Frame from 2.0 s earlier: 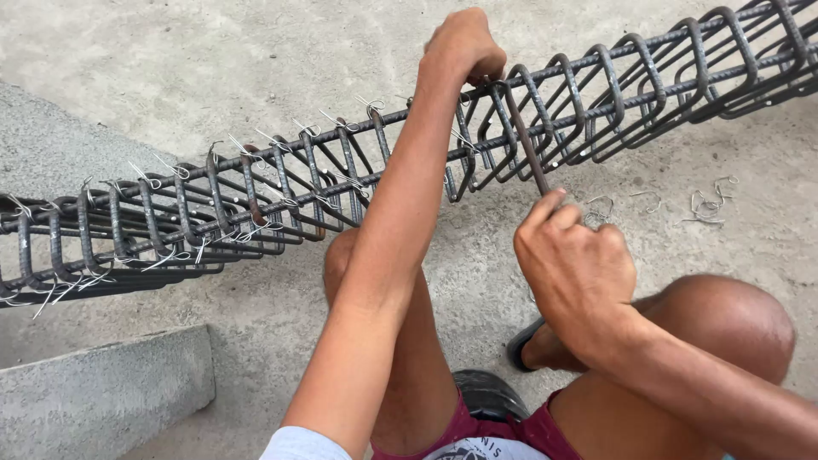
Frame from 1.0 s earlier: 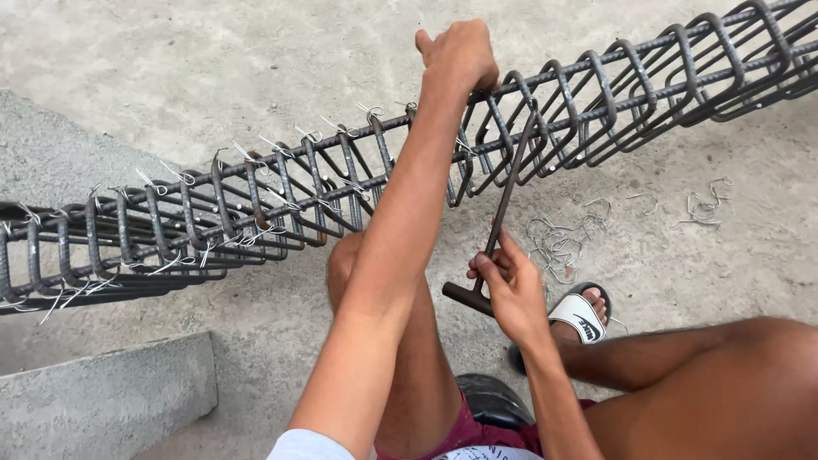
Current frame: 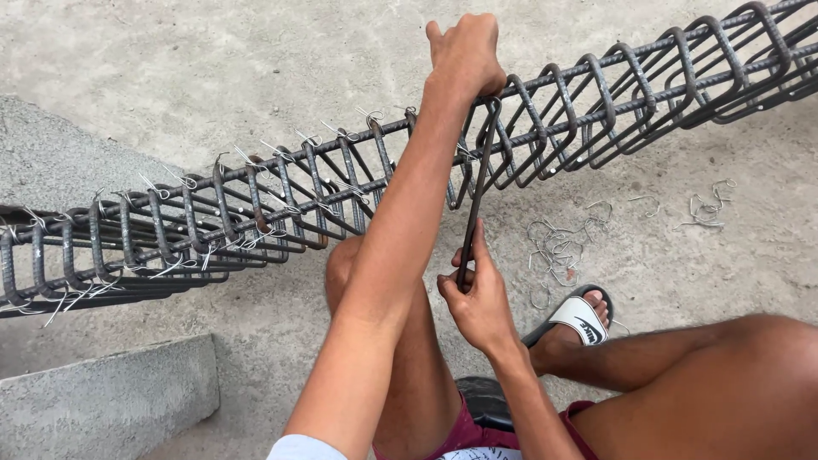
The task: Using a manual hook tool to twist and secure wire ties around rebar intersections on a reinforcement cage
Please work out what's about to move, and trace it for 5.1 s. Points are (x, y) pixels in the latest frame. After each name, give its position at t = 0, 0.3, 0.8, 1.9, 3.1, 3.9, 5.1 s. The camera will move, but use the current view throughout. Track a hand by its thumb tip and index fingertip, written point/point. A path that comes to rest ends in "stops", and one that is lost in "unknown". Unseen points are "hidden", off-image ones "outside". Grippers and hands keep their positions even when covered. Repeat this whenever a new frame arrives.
T-handled steel hook tool: (477, 198) (472, 196) (474, 190) (474, 189) (506, 209) (521, 204) (598, 185)
left hand: (485, 81)/(491, 68) (491, 76)/(492, 65) (489, 70)/(491, 56) (480, 71)/(488, 59) (475, 103)/(477, 100) (477, 106)/(468, 102) (487, 76)/(469, 99)
right hand: (447, 283)/(479, 221) (441, 278)/(477, 218) (436, 267)/(485, 217) (441, 267)/(486, 212) (509, 240)/(520, 253) (544, 237)/(531, 252) (636, 222)/(606, 234)

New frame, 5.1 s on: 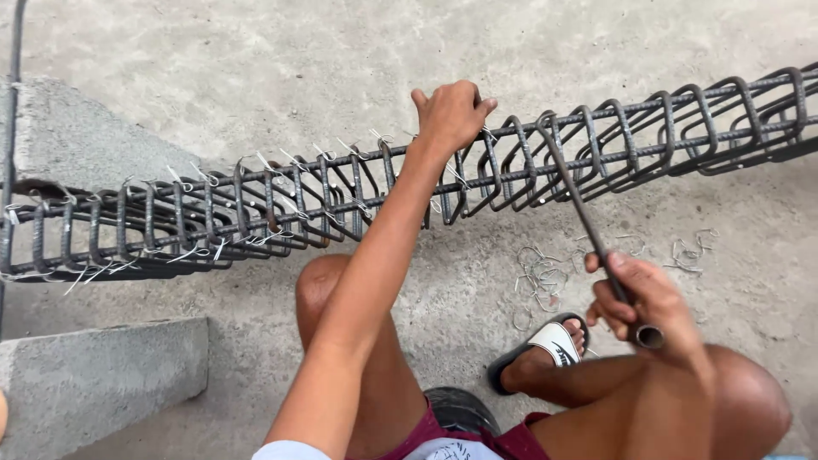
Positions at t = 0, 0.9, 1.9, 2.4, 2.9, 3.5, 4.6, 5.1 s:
T-handled steel hook tool: (585, 220) (574, 200) (575, 186) (573, 191) (574, 195) (601, 171) (579, 122) (476, 185)
thin silver wire tie: (488, 133) hidden (498, 124) (498, 124) (499, 123) (502, 119) (493, 115) (493, 115)
left hand: (494, 101)/(474, 121) (494, 111)/(481, 122) (492, 122)/(495, 119) (501, 116)/(497, 120) (498, 123)/(497, 124) (501, 115)/(492, 113) (467, 188)/(479, 146) (439, 201)/(442, 154)
right hand: (616, 260)/(587, 267) (592, 227)/(580, 241) (599, 220)/(612, 230) (592, 220)/(604, 229) (595, 230)/(609, 235) (621, 224)/(646, 209) (570, 174)/(581, 170) (486, 238)/(485, 239)

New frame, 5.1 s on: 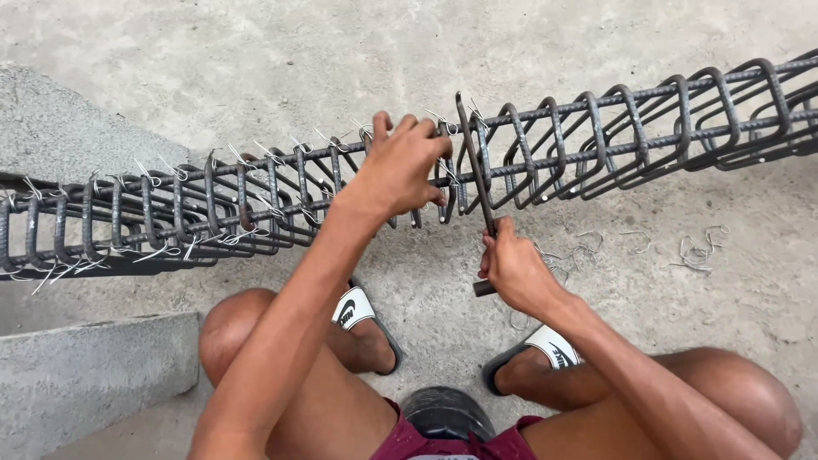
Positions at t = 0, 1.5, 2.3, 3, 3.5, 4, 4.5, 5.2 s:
T-handled steel hook tool: (479, 185) (502, 186) (518, 169) (509, 162) (535, 145) (609, 122) (594, 146) (599, 148)
left hand: (439, 203)/(443, 153) (448, 212)/(451, 164) (520, 264)/(485, 212) (511, 260)/(494, 220) (495, 275)/(483, 271) (543, 309)/(539, 302) (548, 300)/(548, 300) (572, 302)/(568, 297)
right hand: (488, 243)/(487, 243) (498, 233)/(490, 240) (546, 208)/(528, 213) (534, 212)/(514, 219) (554, 206)/(540, 210) (621, 182)/(620, 154) (609, 210)/(614, 180) (596, 208)/(609, 167)

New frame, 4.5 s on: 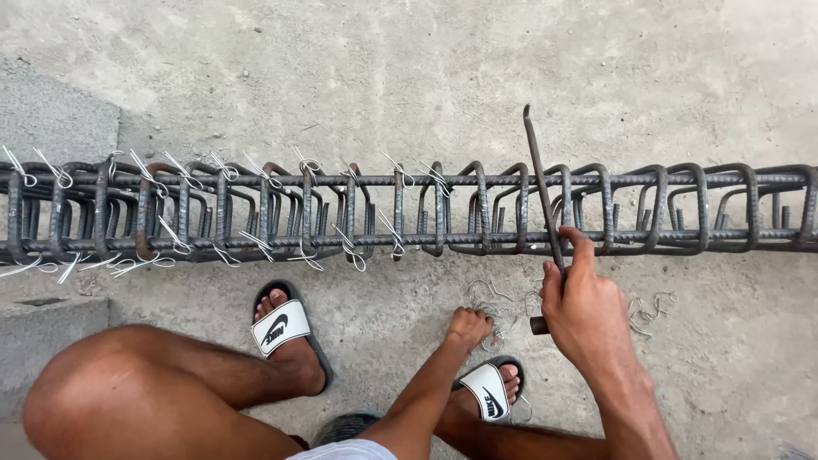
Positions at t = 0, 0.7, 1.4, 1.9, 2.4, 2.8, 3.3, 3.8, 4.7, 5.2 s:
T-handled steel hook tool: (546, 207) (546, 225) (463, 345) (405, 423) stops
thin silver wire tie: hidden hidden (471, 289) (458, 288) (459, 300) (464, 304) (467, 281) (457, 285) (455, 314) (464, 343)
left hand: (483, 320)/(484, 319) (502, 333)/(500, 327) (469, 305)/(472, 307) (459, 296)/(455, 292) (457, 309)/(458, 304) (451, 300)/(458, 300) (446, 285)/(462, 291) (428, 277)/(426, 317) (443, 313)/(426, 337) (439, 369)/(427, 383)
right hand: (550, 271)/(563, 237) (537, 265)/(561, 223) (495, 286)/(495, 276) (546, 270)/(550, 274) (517, 289)/(522, 291) (461, 322)/(460, 319) (481, 289)/(461, 306) (494, 297)/(491, 354) (479, 323)/(459, 350) (472, 350)/(454, 373)

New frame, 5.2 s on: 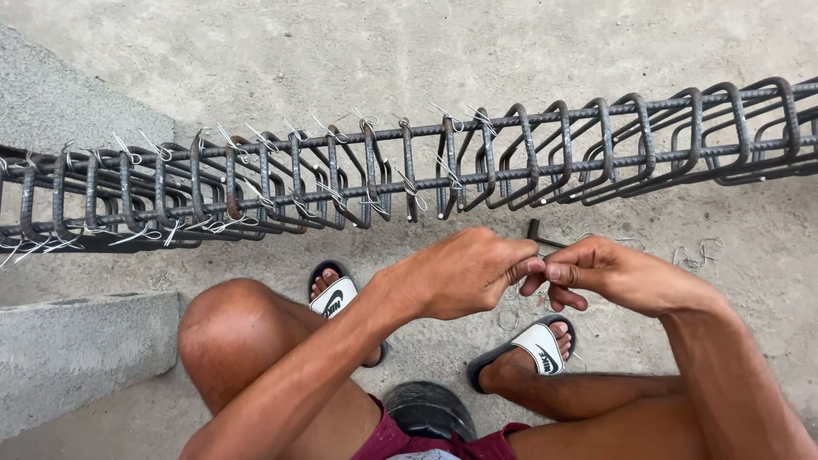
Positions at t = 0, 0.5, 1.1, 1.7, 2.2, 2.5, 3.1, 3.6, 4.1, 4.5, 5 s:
thin silver wire tie: (541, 261) hidden hidden (541, 253) (537, 282) (531, 257) (529, 259) (517, 254) (526, 244) (523, 234) (537, 252)
left hand: (529, 274)/(518, 291) (518, 268)/(523, 290) (545, 268)/(541, 284) (538, 260)/(532, 286) (518, 286)/(501, 312) (527, 236)/(513, 279) (528, 251)/(508, 281) (516, 248)/(489, 280) (518, 236)/(499, 272) (519, 229)/(505, 260) (532, 235)/(520, 265)
right hand: (546, 272)/(529, 302) (532, 266)/(509, 292) (560, 267)/(548, 290) (546, 258)/(545, 300) (536, 289)/(579, 316) (555, 266)/(579, 298) (537, 264)/(544, 298) (527, 255)/(542, 279) (538, 242)/(538, 268) (540, 237)/(546, 246) (562, 251)/(550, 252)

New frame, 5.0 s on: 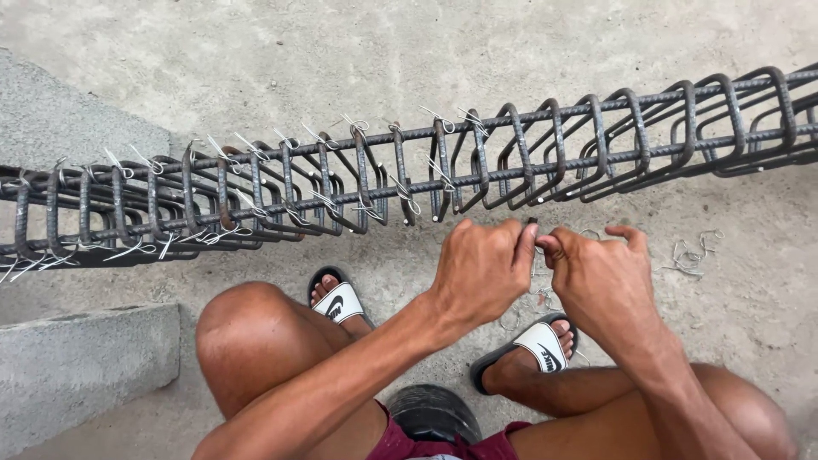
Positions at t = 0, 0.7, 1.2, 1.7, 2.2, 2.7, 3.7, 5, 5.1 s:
T-handled steel hook tool: (533, 222) (533, 222) (533, 222) (533, 222) (533, 222) (576, 238) hidden (511, 139) (521, 106)
thin silver wire tie: (537, 248) (522, 245) (514, 266) (519, 234) hidden hidden hidden (449, 21) (435, 24)
left hand: (531, 230)/(520, 261) (555, 226)/(489, 256) (519, 253)/(486, 274) (522, 200)/(492, 249) (506, 297)/(474, 327) (475, 350)/(456, 357) (487, 378)/(496, 367) (432, 18)/(434, 60) (431, 25)/(427, 63)
right hand: (563, 246)/(550, 248) (560, 252)/(576, 310) (532, 277)/(563, 313) (530, 247)/(529, 267) (563, 271)/(561, 280) (539, 259)/(551, 255) (587, 229)/(612, 254) (554, 204)/(544, 197) (559, 183)/(558, 171)

